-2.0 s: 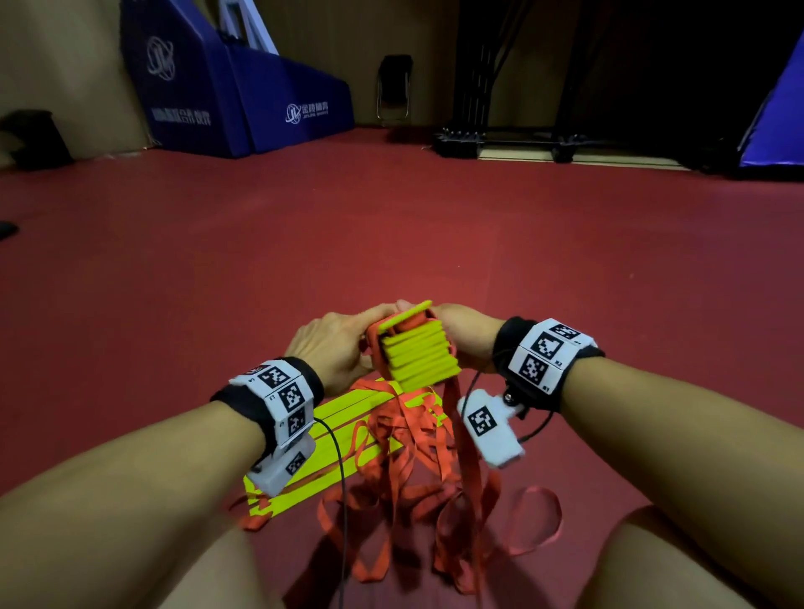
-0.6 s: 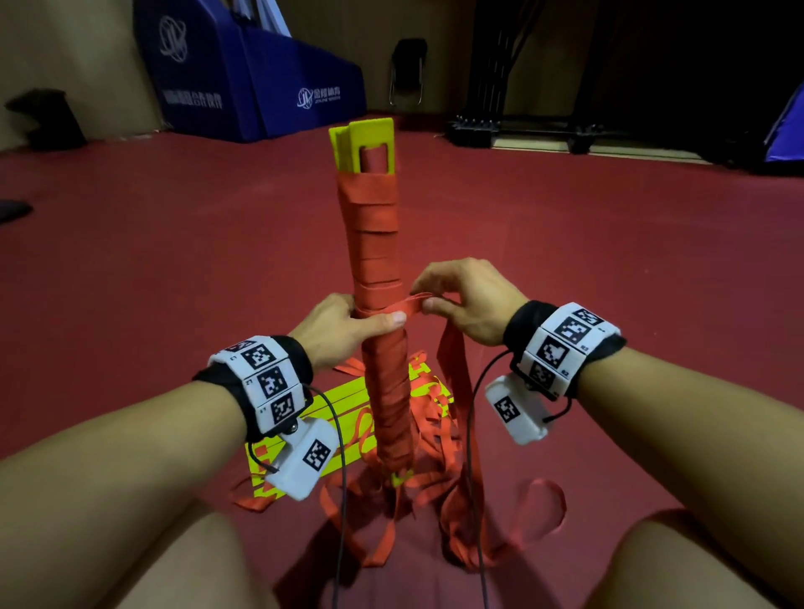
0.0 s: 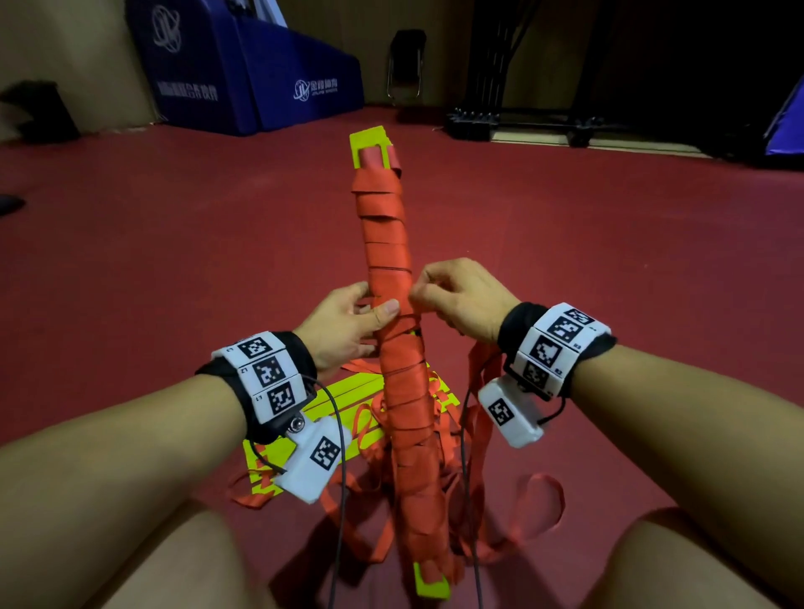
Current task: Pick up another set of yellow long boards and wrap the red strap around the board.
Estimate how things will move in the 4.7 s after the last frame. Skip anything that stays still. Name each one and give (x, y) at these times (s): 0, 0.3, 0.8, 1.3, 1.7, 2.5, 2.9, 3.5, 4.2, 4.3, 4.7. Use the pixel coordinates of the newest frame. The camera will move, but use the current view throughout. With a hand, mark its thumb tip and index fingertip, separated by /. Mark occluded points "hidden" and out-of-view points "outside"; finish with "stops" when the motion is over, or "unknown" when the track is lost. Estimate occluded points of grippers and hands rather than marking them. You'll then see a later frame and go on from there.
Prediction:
bundle of yellow boards wrapped in red strap: (400, 345) (399, 336) (398, 330) (384, 331) (379, 327) (376, 324) (380, 322) (370, 344) (376, 340) stops
loose length of red strap: (477, 402) (469, 397) (463, 385) (468, 379) (447, 378) (461, 378) (470, 388) (442, 374) (464, 375) (464, 375) (445, 373)
left hand: (395, 305)/(401, 293) (392, 297)/(392, 294) (436, 333)/(403, 291) (412, 319)/(385, 292) (399, 324)/(396, 300) (389, 322)/(398, 292) (378, 325)/(396, 287) (396, 305)/(386, 286) (420, 325)/(386, 292) (419, 320)/(387, 291) (412, 305)/(403, 292)
right hand: (411, 288)/(422, 303) (396, 290)/(424, 310) (380, 288)/(417, 305) (406, 292)/(420, 304) (424, 302)/(417, 292) (435, 299)/(412, 292) (395, 286)/(411, 306) (403, 290)/(413, 307) (409, 271)/(410, 286) (395, 278)/(406, 288) (422, 285)/(420, 291)

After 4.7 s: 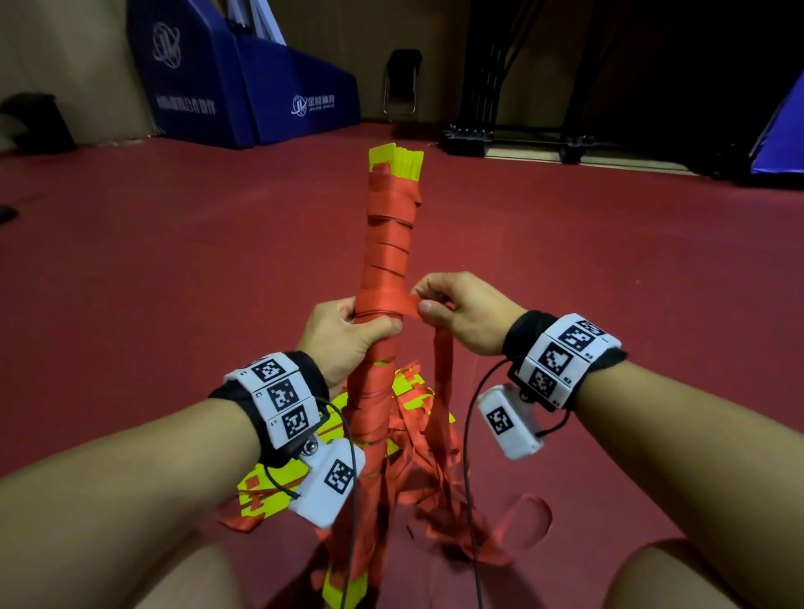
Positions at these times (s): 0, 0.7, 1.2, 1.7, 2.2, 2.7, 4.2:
bundle of yellow boards wrapped in red strap: (374, 362) (379, 355) (392, 350) (389, 353) (369, 363) (359, 362) (366, 356)
loose length of red strap: (441, 396) (485, 391) (448, 394) (465, 392) (443, 390) (416, 395) (459, 387)
left hand: (408, 326)/(399, 312) (390, 319)/(394, 309) (416, 318)/(408, 302) (405, 301)/(410, 308) (372, 294)/(381, 306) (370, 290)/(371, 304) (406, 329)/(386, 302)
right hand: (418, 305)/(416, 312) (410, 289)/(429, 317) (414, 286)/(423, 314) (413, 295)/(427, 315) (424, 315)/(408, 310) (400, 333)/(405, 336) (399, 280)/(394, 300)

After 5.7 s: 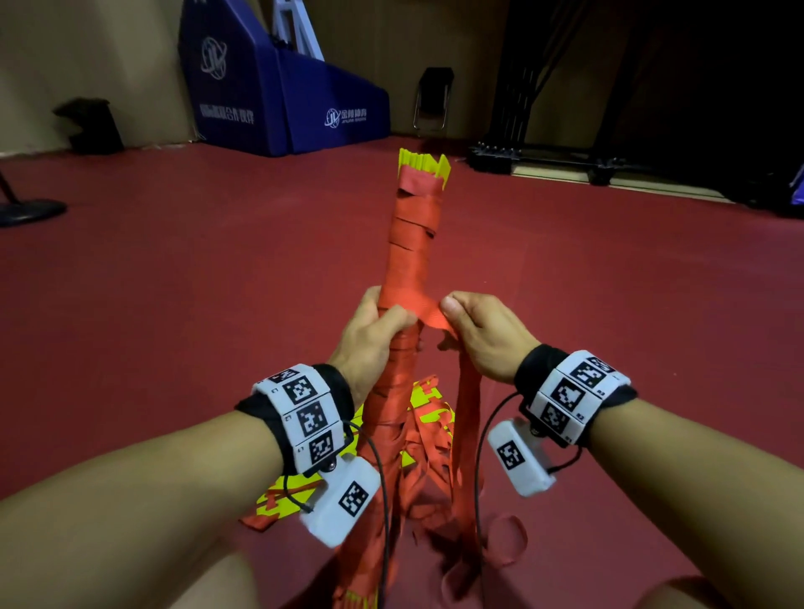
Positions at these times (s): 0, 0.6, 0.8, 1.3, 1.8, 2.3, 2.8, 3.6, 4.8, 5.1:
bundle of yellow boards wrapped in red strap: (394, 364) (384, 371) (387, 373) (404, 367) (404, 382) (400, 391) (397, 391) (408, 494) (421, 588) (436, 594)
loose length of red strap: (467, 408) (456, 402) (458, 400) (455, 402) (448, 424) (470, 436) (468, 449) (449, 520) (477, 596) (476, 601)
left hand: (418, 312)/(411, 301) (432, 304)/(417, 311) (445, 337)/(408, 309) (419, 316)/(411, 302) (414, 330)/(414, 317) (448, 322)/(425, 322) (467, 345)/(438, 335) (439, 448)/(433, 449) (445, 568)/(416, 522) (452, 576)/(441, 524)
right hand: (441, 296)/(455, 329) (421, 323)/(434, 331) (430, 319)/(426, 333) (440, 306)/(435, 325) (443, 346)/(434, 347) (429, 331)/(427, 355) (437, 348)/(443, 361) (420, 466)/(429, 472) (469, 535)/(452, 541) (477, 551)/(466, 553)

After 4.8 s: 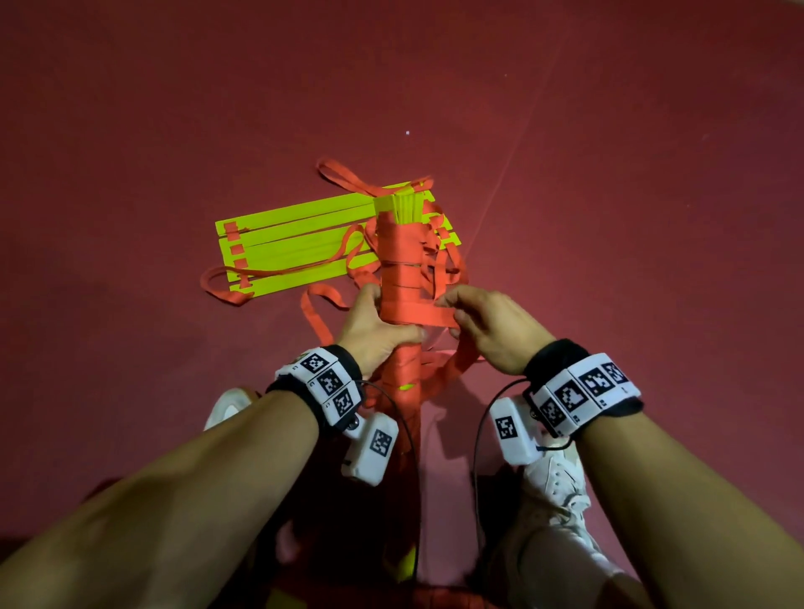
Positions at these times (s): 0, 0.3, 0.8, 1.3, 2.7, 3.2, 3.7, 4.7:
loose length of red strap: (459, 362) (456, 365) (444, 392) (435, 389) (432, 392) (442, 390) (451, 393) (442, 382)
left hand: (430, 335)/(402, 298) (435, 344)/(429, 300) (400, 344)/(419, 307) (394, 328)/(405, 297) (416, 305)/(413, 293) (435, 326)/(417, 296) (417, 316)/(425, 297) (430, 331)/(413, 301)
right hand: (459, 311)/(439, 314) (464, 325)/(452, 326) (424, 328)/(443, 338) (428, 319)/(432, 337) (408, 327)/(412, 339) (420, 327)/(424, 331) (417, 329)/(429, 336) (424, 332)/(431, 337)

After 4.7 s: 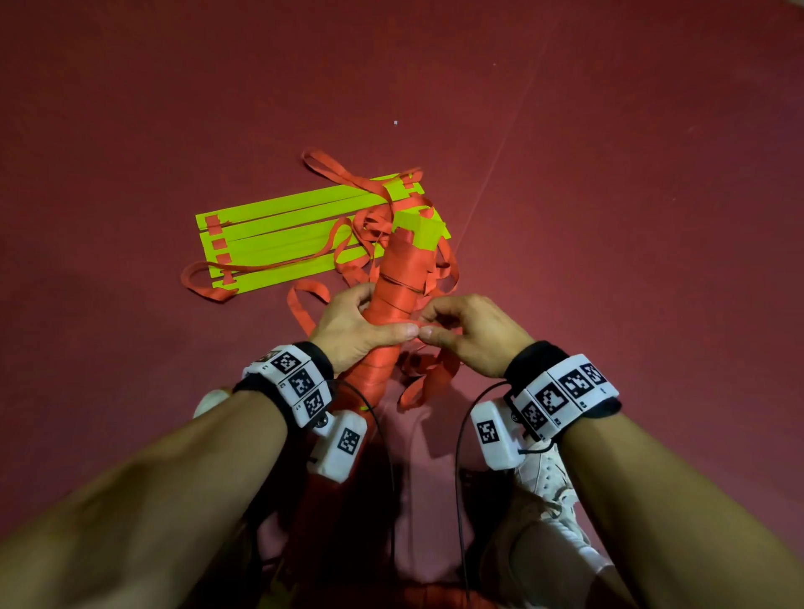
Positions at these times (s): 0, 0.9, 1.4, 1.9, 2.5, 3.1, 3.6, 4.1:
loose length of red strap: (435, 380) (439, 381) (441, 380) (423, 349) (413, 339) (423, 338) (428, 338) (447, 355)
left hand: (421, 328)/(404, 297) (415, 352)/(405, 309) (400, 343)/(416, 310) (391, 341)/(398, 324) (382, 332)/(401, 305) (386, 328)/(404, 303) (443, 291)/(426, 277) (444, 320)/(433, 285)
right hand: (416, 329)/(423, 334) (429, 327)/(427, 331) (428, 319)/(437, 335) (441, 347)/(430, 344) (405, 311)/(419, 336) (418, 300)/(426, 326) (412, 297)/(423, 322) (430, 300)/(437, 326)

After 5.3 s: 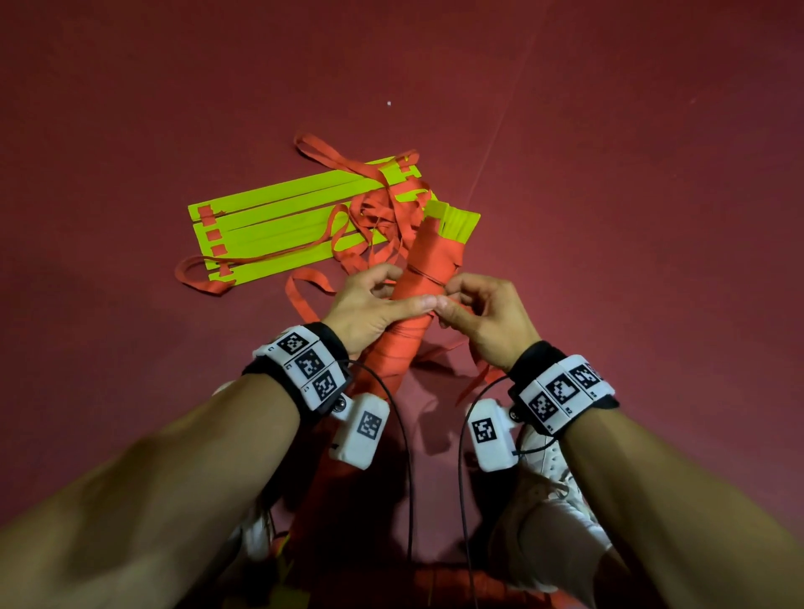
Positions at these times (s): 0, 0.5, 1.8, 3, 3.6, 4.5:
loose length of red strap: (475, 370) (467, 363) (449, 368) (448, 365) (434, 368) (426, 358)
left hand: (439, 302)/(420, 288) (439, 305)/(412, 280) (397, 275)/(400, 283) (406, 273)/(416, 284) (406, 288)/(412, 273) (431, 320)/(395, 256)
right hand: (434, 299)/(443, 309) (420, 301)/(437, 300) (432, 297)/(437, 323) (419, 287)/(428, 309) (416, 298)/(429, 311) (425, 273)/(432, 300)

